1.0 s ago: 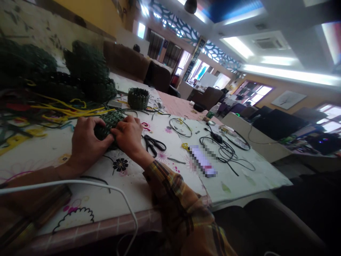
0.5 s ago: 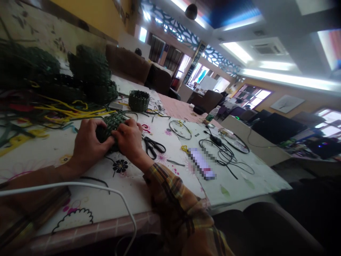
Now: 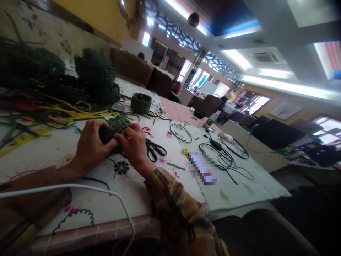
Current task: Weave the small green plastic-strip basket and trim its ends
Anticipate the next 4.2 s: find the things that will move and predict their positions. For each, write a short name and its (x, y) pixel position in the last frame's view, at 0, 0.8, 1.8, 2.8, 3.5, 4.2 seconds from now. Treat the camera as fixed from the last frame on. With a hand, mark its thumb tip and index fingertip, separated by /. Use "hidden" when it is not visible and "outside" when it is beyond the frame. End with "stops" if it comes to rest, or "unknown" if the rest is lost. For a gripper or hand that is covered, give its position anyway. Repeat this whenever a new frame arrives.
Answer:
green woven basket with loose strip ends: (114, 130) (118, 132) (118, 133) (119, 135) stops
left hand: (114, 138)/(106, 127) (115, 139)/(108, 128) (115, 140)/(112, 130) (117, 141)/(114, 130) stops
right hand: (115, 134)/(121, 139) (114, 133)/(125, 121) (115, 136)/(121, 117) (118, 139)/(123, 126) (120, 140)/(121, 126) (118, 140)/(118, 127)

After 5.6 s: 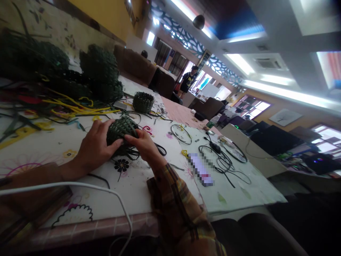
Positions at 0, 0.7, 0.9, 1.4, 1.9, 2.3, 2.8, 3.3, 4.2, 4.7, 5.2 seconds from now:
green woven basket with loose strip ends: (122, 133) (123, 133) (124, 131) (129, 132) (131, 130) (131, 130) (131, 130) (131, 129) (128, 129) stops
left hand: (121, 138)/(114, 120) (120, 139)/(117, 121) (120, 136)/(117, 121) (121, 134)/(120, 130) (125, 132)/(125, 129) (124, 132)/(125, 129) (125, 132)/(124, 128) (125, 132)/(125, 128) (120, 130)/(119, 126) stops
right hand: (121, 136)/(125, 138) (119, 136)/(122, 136) (121, 134)/(122, 134) (125, 131)/(125, 132) (127, 129)/(126, 130) (127, 130)/(125, 131) (129, 130)/(126, 131) (128, 130)/(126, 131) (122, 132)/(126, 134) stops

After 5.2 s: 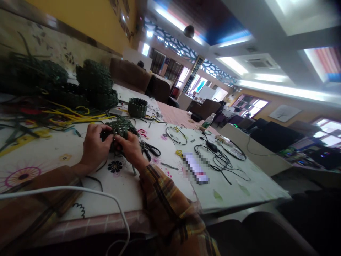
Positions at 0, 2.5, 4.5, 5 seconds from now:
right hand: (112, 133)/(118, 138) (152, 151)/(151, 142) (149, 152)/(153, 148) (150, 152)/(153, 148)

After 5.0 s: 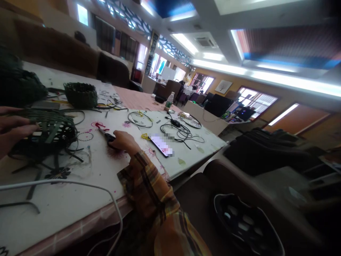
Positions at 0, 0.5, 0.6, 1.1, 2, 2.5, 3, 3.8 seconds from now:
black-handled scissors: (109, 138) (98, 126) (89, 130) (65, 137) (106, 132) (108, 122) (62, 139) (53, 143)
small red strip scrap: (100, 126) (83, 111) (76, 115) (69, 128) hidden hidden (115, 125) (115, 125)
right hand: (109, 145)/(113, 140) (96, 138)/(96, 125) (86, 141)/(88, 128) (66, 156)/(72, 136) (114, 113)/(100, 129) (110, 114)/(100, 123) (61, 161)/(69, 140) (48, 163)/(62, 153)

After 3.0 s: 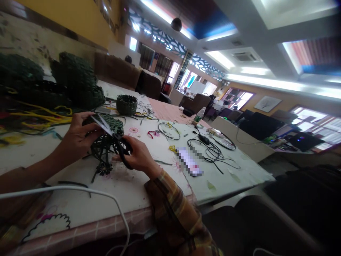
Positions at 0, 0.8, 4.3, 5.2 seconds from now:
green woven basket with loose strip ends: (106, 135) (108, 135) (94, 124) (99, 126)
black-handled scissors: (116, 140) (113, 143) (148, 148) (148, 148)
left hand: (100, 131)/(103, 131) (101, 132)/(102, 134) (90, 128)/(86, 109) (99, 132)/(90, 116)
right hand: (111, 157)/(118, 141) (107, 158)/(113, 151) (118, 132)/(117, 135) (120, 132)/(122, 135)

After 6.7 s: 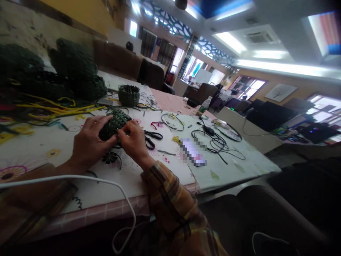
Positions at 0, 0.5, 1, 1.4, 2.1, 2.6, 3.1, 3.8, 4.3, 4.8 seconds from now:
green woven basket with loose strip ends: (115, 127) (115, 128) (112, 127) (115, 127) (116, 129) (117, 128) (119, 128) (121, 126) (121, 125) (124, 125)
left hand: (116, 133)/(112, 115) (116, 133)/(111, 115) (114, 132)/(109, 115) (115, 133)/(111, 117) (116, 133)/(113, 131) (116, 133)/(113, 124) (118, 133)/(116, 126) (115, 133)/(117, 131) (120, 133)/(118, 125) (121, 130)/(120, 125)
right hand: (119, 130)/(124, 136) (118, 130)/(121, 136) (117, 129)/(123, 125) (117, 129)/(127, 118) (118, 131)/(123, 120) (115, 129)/(125, 108) unknown

